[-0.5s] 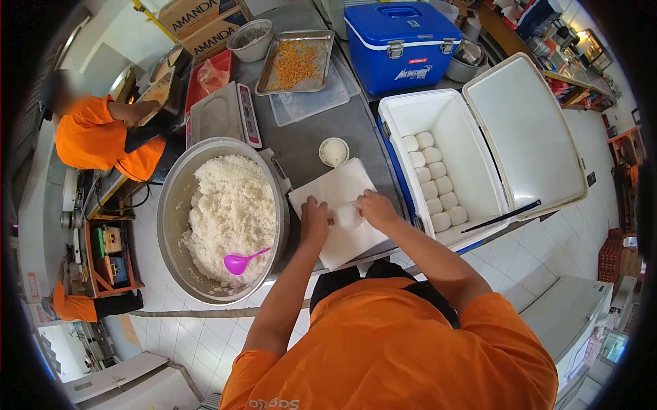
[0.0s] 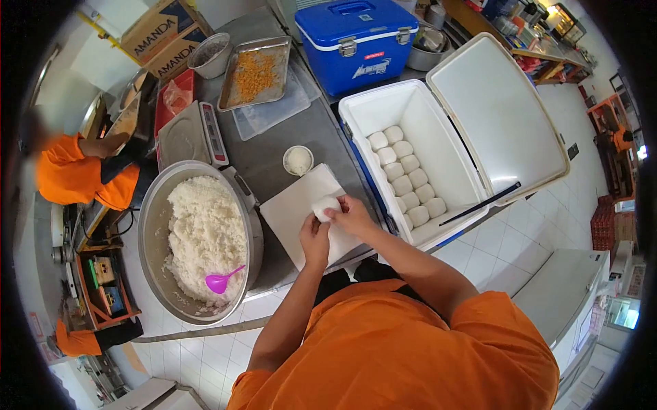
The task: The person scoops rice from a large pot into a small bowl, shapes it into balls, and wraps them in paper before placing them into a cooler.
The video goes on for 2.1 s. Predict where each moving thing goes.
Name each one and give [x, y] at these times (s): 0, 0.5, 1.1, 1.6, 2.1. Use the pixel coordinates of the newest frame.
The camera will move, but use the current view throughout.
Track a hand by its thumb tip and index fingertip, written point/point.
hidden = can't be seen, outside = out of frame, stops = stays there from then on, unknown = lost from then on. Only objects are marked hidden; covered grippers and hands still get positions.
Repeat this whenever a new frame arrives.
paper-wrapped rice ball: [326, 209] [412, 188] [412, 200] [419, 173] [419, 173]
small white bowl of rice: [298, 160] [298, 160] [298, 160] [300, 170] [316, 217]
left hand: [327, 220]/[323, 213] [377, 227]/[358, 198] [326, 224]/[292, 207] [316, 179]/[280, 157] [335, 236]/[327, 203]
right hand: [328, 212]/[332, 208] [416, 197]/[417, 182] [410, 194]/[402, 191] [418, 178]/[419, 161] [417, 162]/[420, 143]

